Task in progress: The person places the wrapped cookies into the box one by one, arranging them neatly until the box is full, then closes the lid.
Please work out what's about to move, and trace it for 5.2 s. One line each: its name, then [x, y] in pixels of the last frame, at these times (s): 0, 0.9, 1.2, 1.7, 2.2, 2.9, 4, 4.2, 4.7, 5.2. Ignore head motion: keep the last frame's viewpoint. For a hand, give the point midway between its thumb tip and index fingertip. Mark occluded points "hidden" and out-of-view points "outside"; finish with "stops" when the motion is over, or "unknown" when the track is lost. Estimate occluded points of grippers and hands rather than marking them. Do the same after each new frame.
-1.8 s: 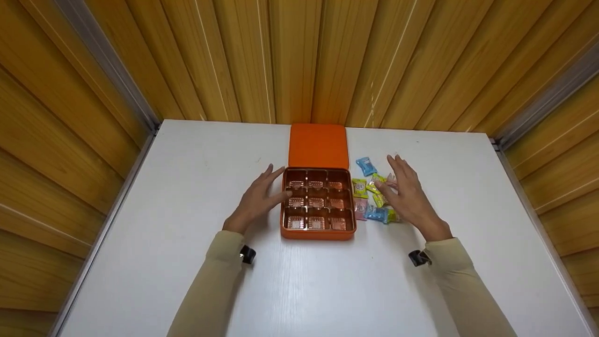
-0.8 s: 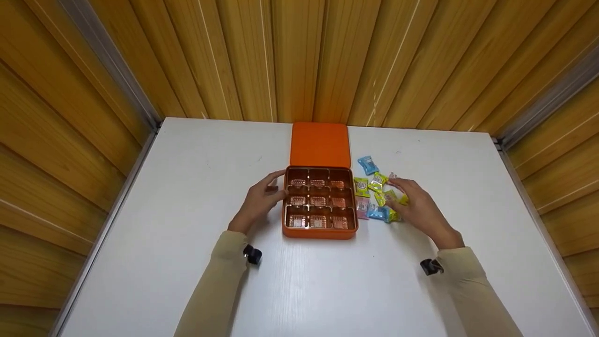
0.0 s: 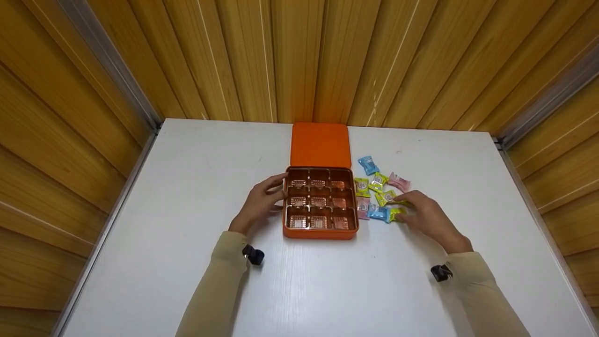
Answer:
yellow wrapped cookie: [396, 214] [396, 214] [396, 215] [396, 216] [397, 215] [398, 214] [397, 207] [397, 207] [393, 204] [377, 198]
right hand: [400, 213] [398, 219] [400, 220] [400, 221] [402, 221] [404, 220] [398, 213] [398, 212] [395, 208] [382, 203]

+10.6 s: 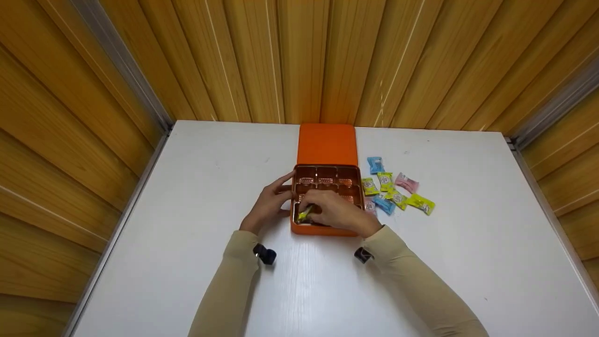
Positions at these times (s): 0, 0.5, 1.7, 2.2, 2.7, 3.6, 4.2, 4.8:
right hand: [308, 219] [307, 219] [315, 214] [325, 210] [337, 206] [358, 201] [373, 199] [387, 200]

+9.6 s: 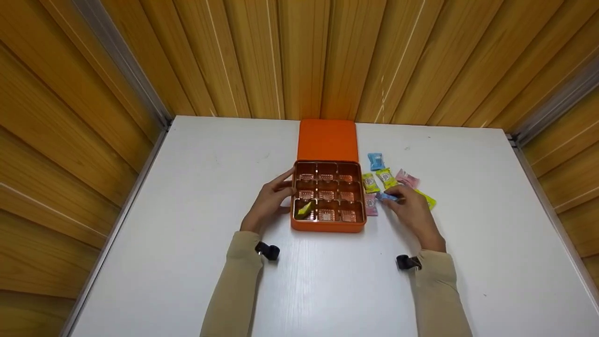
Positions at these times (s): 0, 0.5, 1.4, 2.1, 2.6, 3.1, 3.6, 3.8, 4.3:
blue wrapped cookie: [387, 198] [386, 194] [379, 190] [373, 188] [361, 191] [350, 196] [343, 201] [339, 202] [333, 206]
right hand: [389, 200] [390, 197] [382, 194] [375, 193] [366, 197] [354, 201] [346, 205] [343, 208] [337, 211]

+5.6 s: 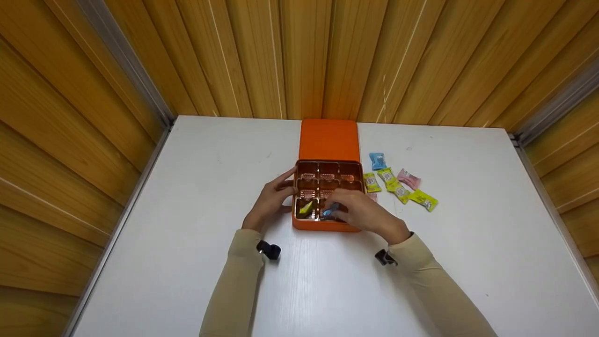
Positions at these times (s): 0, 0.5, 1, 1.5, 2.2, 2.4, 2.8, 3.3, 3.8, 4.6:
right hand: [333, 218] [333, 217] [332, 217] [336, 212] [349, 205] [354, 203] [364, 201] [375, 199] [388, 199] [413, 199]

